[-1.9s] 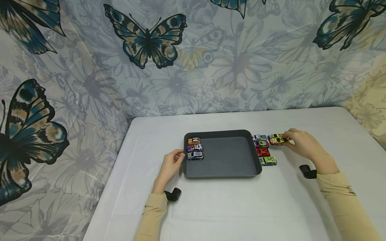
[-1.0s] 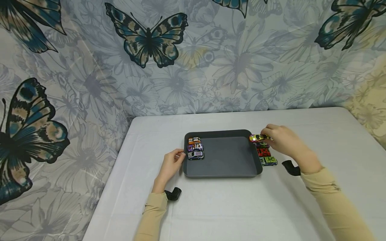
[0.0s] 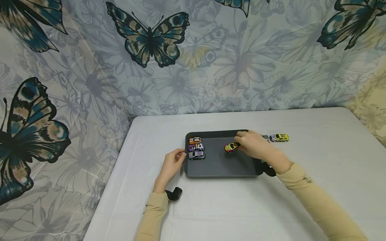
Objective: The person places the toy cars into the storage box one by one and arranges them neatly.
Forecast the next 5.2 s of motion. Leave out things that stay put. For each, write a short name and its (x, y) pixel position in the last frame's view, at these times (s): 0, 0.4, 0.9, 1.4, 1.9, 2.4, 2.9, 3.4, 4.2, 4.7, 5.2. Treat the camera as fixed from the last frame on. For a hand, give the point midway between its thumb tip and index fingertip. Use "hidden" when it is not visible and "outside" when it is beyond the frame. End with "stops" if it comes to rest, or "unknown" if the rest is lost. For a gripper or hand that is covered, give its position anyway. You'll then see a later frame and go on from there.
yellow and black toy car with red trim: (233, 147) (223, 152) (211, 158) (204, 160) (200, 161) (198, 162) stops
right hand: (243, 148) (233, 153) (220, 159) (213, 161) (209, 163) (206, 163) (205, 164) (204, 164) (204, 161) (217, 149) (239, 140)

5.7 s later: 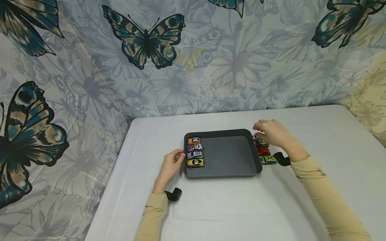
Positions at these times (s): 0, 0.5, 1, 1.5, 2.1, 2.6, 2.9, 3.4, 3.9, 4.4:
white and yellow toy car: (276, 136) (276, 136) (276, 136) (277, 136) (276, 135) (276, 136) (277, 135) (276, 131) (266, 127) (251, 131)
right hand: (261, 134) (275, 133) (282, 133) (285, 135) (285, 136) (285, 136) (287, 135) (284, 132) (274, 129) (259, 133)

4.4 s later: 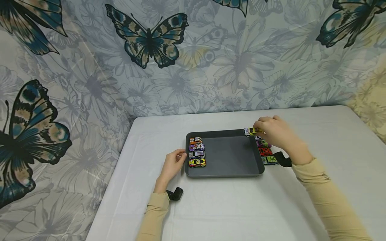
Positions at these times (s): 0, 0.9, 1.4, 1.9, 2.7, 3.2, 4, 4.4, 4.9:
white and yellow toy car: (254, 131) (226, 149) (216, 158) (207, 163) (199, 169) stops
right hand: (262, 133) (235, 151) (224, 159) (215, 165) (207, 171) stops

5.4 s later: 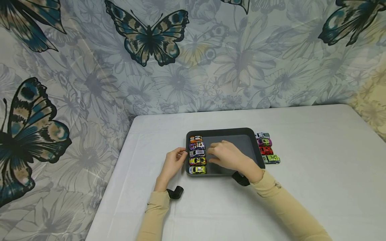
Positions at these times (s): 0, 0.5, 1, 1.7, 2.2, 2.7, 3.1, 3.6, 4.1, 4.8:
lime green and silver toy car: (271, 159) (271, 159) (271, 159) (271, 159) (271, 158) (271, 159) (272, 159) (272, 153) (268, 143) (243, 137)
right hand: (215, 161) (237, 154) (260, 154) (277, 158) (279, 160) (278, 160) (279, 160) (282, 156) (276, 146) (252, 140)

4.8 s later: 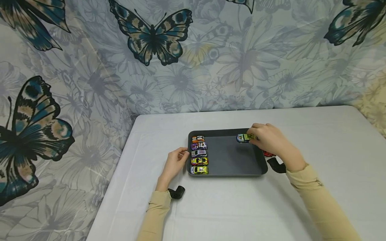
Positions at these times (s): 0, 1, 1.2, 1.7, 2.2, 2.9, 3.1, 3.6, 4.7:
lime green and silver toy car: (246, 138) (227, 138) (224, 138) (219, 139) stops
right hand: (255, 140) (234, 140) (232, 140) (227, 140) (226, 140) (225, 139) (225, 139) (225, 139) (237, 133)

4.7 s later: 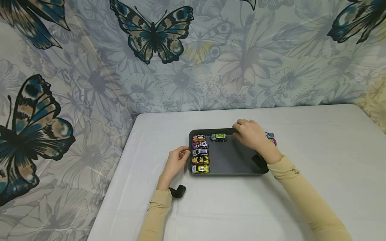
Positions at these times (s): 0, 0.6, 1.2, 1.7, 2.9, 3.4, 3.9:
right hand: (239, 132) (259, 135) (273, 144) (275, 148) (276, 150) (276, 150) (280, 150)

